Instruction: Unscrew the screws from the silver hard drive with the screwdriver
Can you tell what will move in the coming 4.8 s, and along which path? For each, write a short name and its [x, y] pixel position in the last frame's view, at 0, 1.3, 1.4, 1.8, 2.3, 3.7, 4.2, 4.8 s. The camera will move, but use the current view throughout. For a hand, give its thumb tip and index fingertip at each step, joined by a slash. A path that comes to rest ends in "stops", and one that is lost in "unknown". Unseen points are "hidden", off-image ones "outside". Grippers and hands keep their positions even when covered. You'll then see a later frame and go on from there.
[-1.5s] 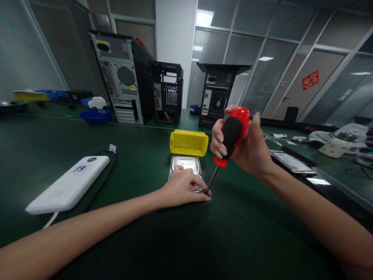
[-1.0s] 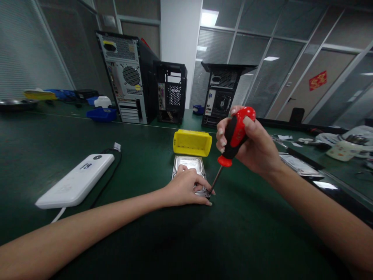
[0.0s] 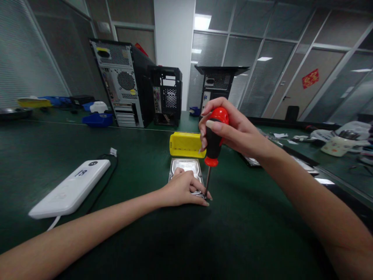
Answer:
red and black screwdriver: [214, 145] [221, 145] [221, 146] [221, 149] [219, 153] [226, 144] stops
right hand: [211, 124]/[205, 116] [233, 138]/[213, 127] [233, 140]/[213, 129] [234, 146]/[214, 131] [226, 147]/[208, 138] [234, 132]/[220, 126] [235, 130]/[221, 123] [235, 132]/[220, 126]

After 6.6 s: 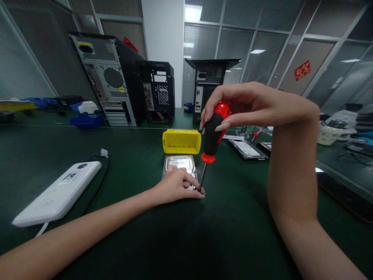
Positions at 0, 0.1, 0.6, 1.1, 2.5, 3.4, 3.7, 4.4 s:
red and black screwdriver: [213, 139] [212, 139] [206, 141] [202, 138] [212, 140] [210, 141] [212, 146] [228, 137]
right hand: [222, 128]/[206, 122] [222, 129]/[206, 123] [213, 133]/[198, 122] [200, 127]/[187, 121] [206, 138]/[202, 122] [213, 144]/[199, 129] [206, 154]/[200, 139] [225, 132]/[223, 128]

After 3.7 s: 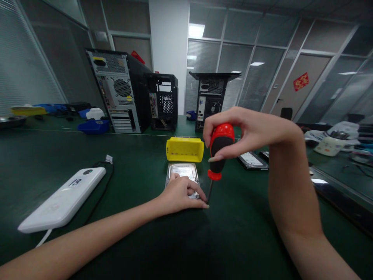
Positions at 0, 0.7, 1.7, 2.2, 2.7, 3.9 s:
red and black screwdriver: [219, 158] [233, 149] [228, 149] stops
right hand: [213, 165]/[207, 151] [231, 145]/[228, 140] [227, 150]/[220, 143] [225, 150]/[220, 143] [227, 149]/[221, 143] [223, 148]/[218, 142]

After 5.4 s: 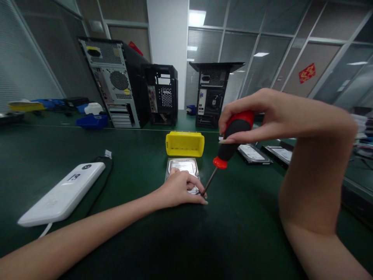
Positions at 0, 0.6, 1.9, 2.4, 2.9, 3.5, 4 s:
red and black screwdriver: [230, 142] [232, 142] [218, 145] [214, 145] [216, 146] [214, 148] [226, 150]
left hand: [208, 205]/[202, 198] [209, 204]/[203, 197] [209, 204]/[204, 199] [207, 203]/[205, 199] [204, 207]/[205, 197] [203, 209]/[206, 196] [199, 182]/[206, 180]
right hand: [225, 143]/[221, 136] [230, 142]/[223, 135] [218, 142]/[208, 131] [212, 143]/[202, 132] [221, 133]/[204, 131] [210, 146]/[206, 136] [230, 142]/[216, 144]

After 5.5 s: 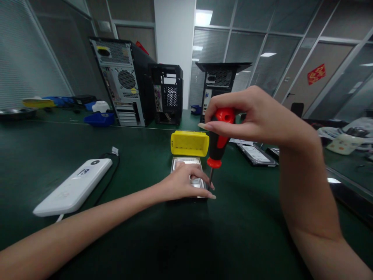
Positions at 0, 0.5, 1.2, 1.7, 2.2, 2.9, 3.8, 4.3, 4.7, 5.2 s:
left hand: [215, 201]/[213, 190] [217, 194]/[209, 192] [215, 192]/[209, 191] [215, 194]/[208, 193] [216, 194]/[208, 193] [216, 195]/[211, 194] [219, 198]/[217, 188] [217, 193]/[215, 191] stops
right hand: [204, 133]/[207, 130] [221, 129]/[203, 128] [218, 133]/[203, 128] [218, 132]/[203, 128] [218, 137]/[206, 128] [216, 146]/[210, 133] [205, 144]/[211, 137] [213, 132]/[206, 133] [214, 138]/[207, 138] [218, 132]/[207, 140]

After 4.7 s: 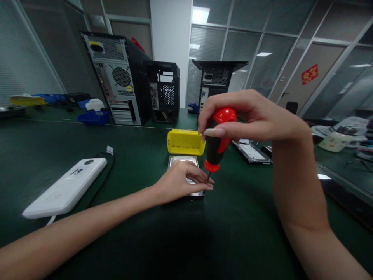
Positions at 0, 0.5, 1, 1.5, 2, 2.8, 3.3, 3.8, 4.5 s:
red and black screwdriver: [217, 145] [218, 146] [217, 146] [214, 147] [216, 147] [210, 144] [211, 148] [215, 147] [215, 145]
right hand: [210, 135]/[203, 135] [214, 129]/[203, 137] [199, 133]/[203, 135] [212, 131]/[193, 134] [215, 118]/[191, 136] [203, 131]/[188, 136] [213, 137]/[186, 133] [212, 149]/[193, 139] [210, 136]/[201, 134]

